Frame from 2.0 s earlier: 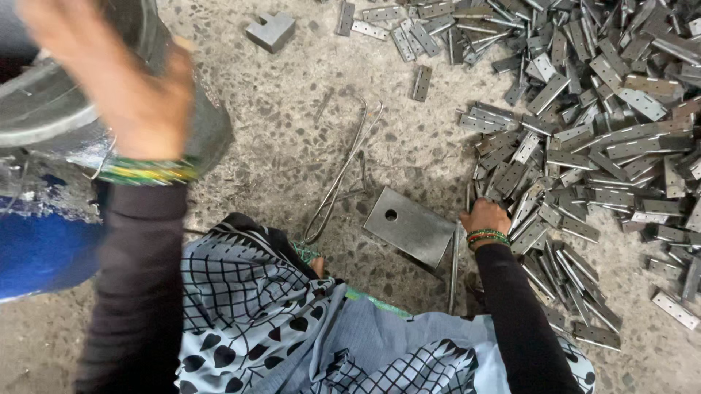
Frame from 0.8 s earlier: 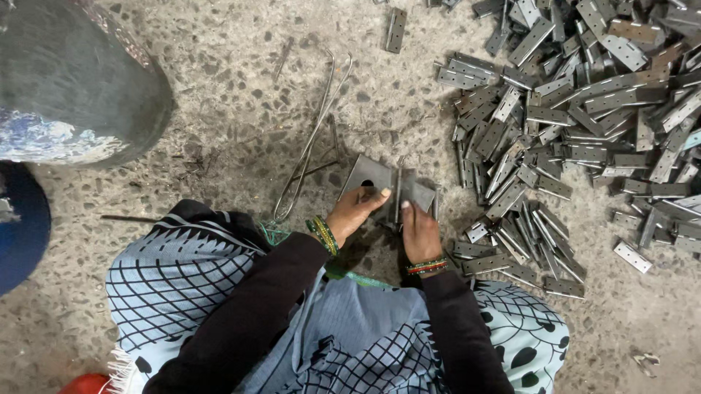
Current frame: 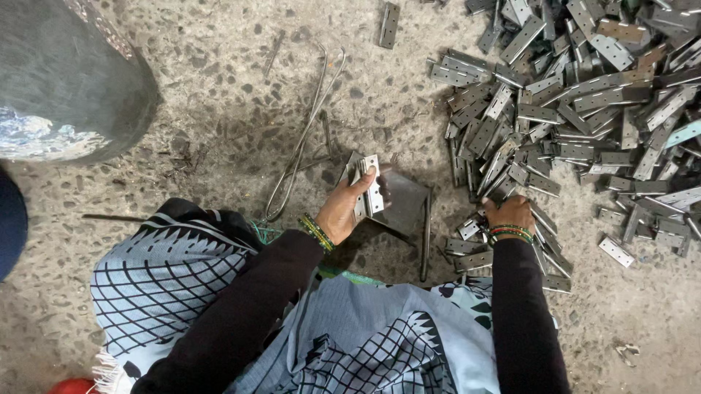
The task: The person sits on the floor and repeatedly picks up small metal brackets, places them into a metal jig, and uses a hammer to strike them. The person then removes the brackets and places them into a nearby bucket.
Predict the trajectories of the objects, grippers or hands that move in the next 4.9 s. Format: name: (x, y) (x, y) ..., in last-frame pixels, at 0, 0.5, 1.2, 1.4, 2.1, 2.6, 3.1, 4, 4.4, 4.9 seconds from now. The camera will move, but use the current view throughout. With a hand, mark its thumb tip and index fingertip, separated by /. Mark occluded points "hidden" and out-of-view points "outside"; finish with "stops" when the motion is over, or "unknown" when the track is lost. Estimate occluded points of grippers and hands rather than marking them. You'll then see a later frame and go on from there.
stack of steel hinges: (368, 186) (363, 186) (354, 197) (355, 195) (359, 195) (354, 194) (352, 196) stops
steel hinge: hidden (488, 189) (389, 194) (378, 194) (373, 195) (397, 186) (445, 177) hidden hidden hidden
steel hinge: hidden hidden hidden hidden hidden hidden hidden hidden (466, 181) (428, 180)
left hand: (370, 171)/(380, 172) (374, 177)/(378, 177) (378, 198)/(371, 194) (374, 194)/(370, 191) (372, 193)/(368, 197) (367, 183)/(369, 186) (366, 188)/(361, 198) (373, 192)/(370, 193) (367, 188)/(368, 189) (368, 185)/(368, 190)
right hand: (483, 199)/(521, 197) (483, 191)/(493, 194) (391, 209)/(395, 190) (382, 212)/(380, 188) (380, 214)/(378, 204) (418, 194)/(403, 197) (429, 195)/(421, 189) (485, 227)/(474, 206) (469, 168)/(458, 162) (440, 184)/(418, 187)

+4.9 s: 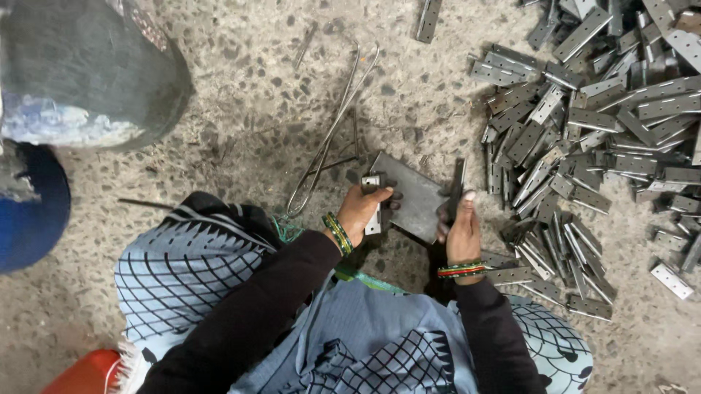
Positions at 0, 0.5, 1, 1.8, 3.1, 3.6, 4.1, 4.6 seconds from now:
stack of steel hinges: (372, 204) (377, 207) (378, 193) (380, 196) (385, 202) stops
steel hinge: (457, 189) (404, 201) hidden hidden hidden hidden hidden hidden
steel hinge: hidden hidden hidden (507, 222) (412, 214) (428, 197) hidden hidden
left hand: (391, 190)/(391, 194) (401, 199)/(397, 194) (404, 195)/(398, 190) (404, 196)/(398, 192) (414, 208)/(398, 207) (402, 190)/(400, 193) (406, 199)/(403, 194) (407, 194)/(399, 195)
right hand: (469, 195)/(446, 196) (425, 207)/(420, 209) (401, 245)/(399, 221) (511, 234)/(532, 197) (425, 230)/(420, 217) (440, 214)/(441, 202) (493, 265)/(494, 237) (548, 212)/(570, 187)

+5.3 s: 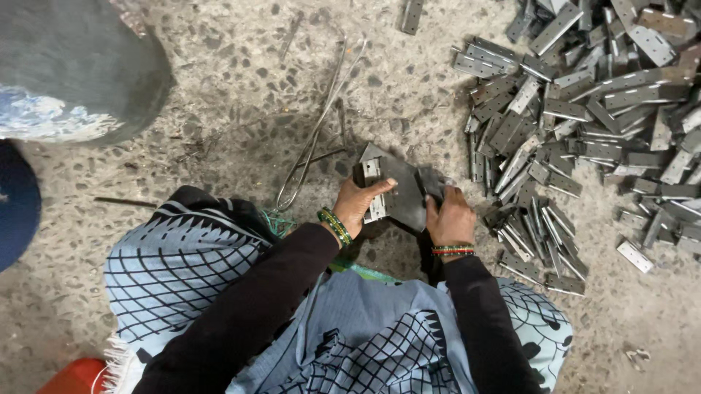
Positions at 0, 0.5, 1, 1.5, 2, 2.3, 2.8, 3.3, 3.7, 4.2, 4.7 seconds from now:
stack of steel hinges: (371, 188) (372, 180) (382, 185) (373, 183) (376, 178) (372, 174) (376, 175) (377, 182) (373, 180) (375, 177) (372, 185)
steel hinge: (432, 190) (396, 184) (407, 182) hidden hidden hidden hidden hidden hidden hidden hidden
steel hinge: hidden hidden hidden hidden hidden hidden hidden hidden hidden (528, 157) (441, 183)
left hand: (393, 183)/(385, 176) (393, 176)/(393, 173) (376, 160)/(395, 166) (388, 173)/(385, 169) (376, 168)/(381, 169) (375, 171)/(379, 171) (381, 170)/(379, 168) (387, 176)/(387, 167) (381, 169)/(379, 165) stops
right hand: (429, 195)/(445, 184) (394, 201)/(413, 176) (406, 190)/(426, 176) (534, 180)/(555, 157) (417, 173)/(420, 157) (415, 180)/(413, 166) (409, 187)/(407, 177) (450, 172)/(449, 163) (496, 197)/(541, 176) (520, 181)/(527, 165) (439, 193)/(433, 200)

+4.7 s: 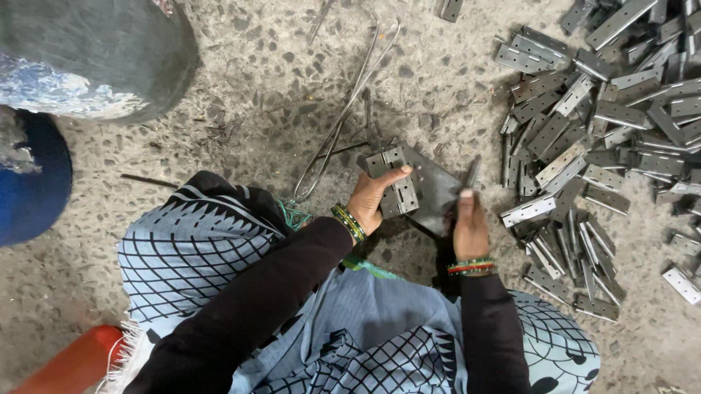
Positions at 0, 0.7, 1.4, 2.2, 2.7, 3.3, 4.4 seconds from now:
long steel bolt used as a hammer: (467, 228) (467, 228) (467, 228) (467, 228) (467, 228) (467, 228) (445, 210)
stack of steel hinges: (392, 183) (391, 184) (393, 178) (395, 176) (395, 176) (397, 179) (451, 192)
steel hinge: (469, 183) (425, 189) hidden hidden hidden hidden hidden
steel hinge: hidden hidden hidden (550, 183) (454, 196) hidden hidden
left hand: (406, 171)/(402, 165) (409, 177)/(405, 170) (409, 180)/(401, 176) (411, 175)/(409, 171) (412, 175)/(408, 168) (414, 178)/(411, 173) (446, 212)/(457, 170)
right hand: (466, 195)/(458, 200) (438, 194)/(435, 191) (501, 186)/(531, 186) (535, 196)/(531, 177) (457, 194)/(461, 193) (416, 212)/(420, 190) (453, 230)/(473, 201)

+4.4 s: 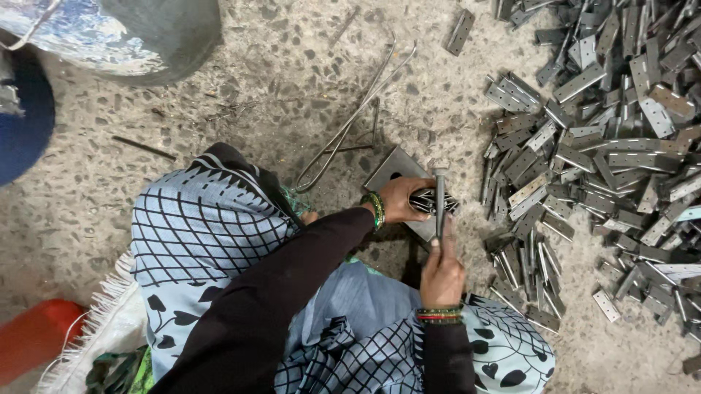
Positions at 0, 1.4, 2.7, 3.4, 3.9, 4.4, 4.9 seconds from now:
long steel bolt used as a hammer: (440, 208) (455, 205) (495, 230) stops
stack of steel hinges: (433, 201) (436, 194) (385, 49) hidden hidden hidden hidden
stack of steel hinges: hidden hidden hidden (502, 227) (414, 199) (409, 198) (406, 191)
steel hinge: hidden hidden hidden hidden hidden (497, 220) (471, 208)
left hand: (427, 219)/(440, 182) (430, 209)/(442, 181) (442, 111)/(440, 77) (435, 239)/(428, 203) (426, 199)/(424, 201) (422, 193)/(421, 197) (423, 194)/(413, 202)
right hand: (438, 231)/(456, 208) (455, 240)/(468, 221) (499, 235)/(507, 219) (506, 215)/(511, 213) (532, 240)/(549, 242) (514, 225)/(501, 224) (474, 214)/(451, 212)

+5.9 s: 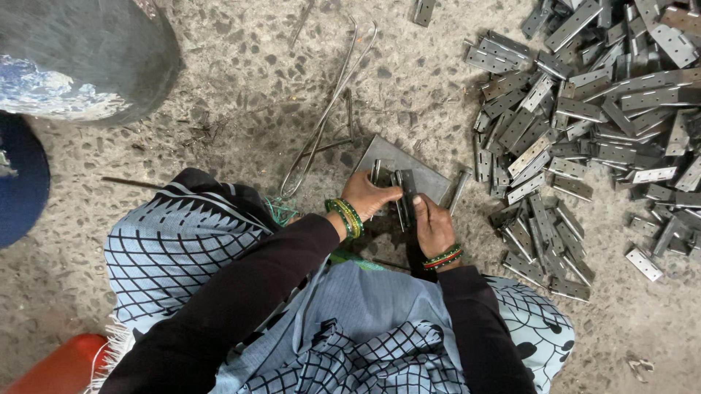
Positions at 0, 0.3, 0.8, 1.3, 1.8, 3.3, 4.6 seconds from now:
steel hinge: (405, 199) (413, 197) (414, 174) hidden hidden hidden hidden
left hand: (400, 190)/(393, 186) (400, 189)/(389, 182) (399, 167)/(398, 174) (398, 176)/(394, 176) (392, 178)/(391, 178) (397, 186)/(385, 180) (390, 178)/(388, 181)
right hand: (418, 198)/(414, 196) (430, 194)/(420, 190) (421, 188)/(423, 177) (519, 172)/(546, 170) (423, 193)/(424, 183) (417, 199)/(428, 184) (398, 205)/(399, 189)

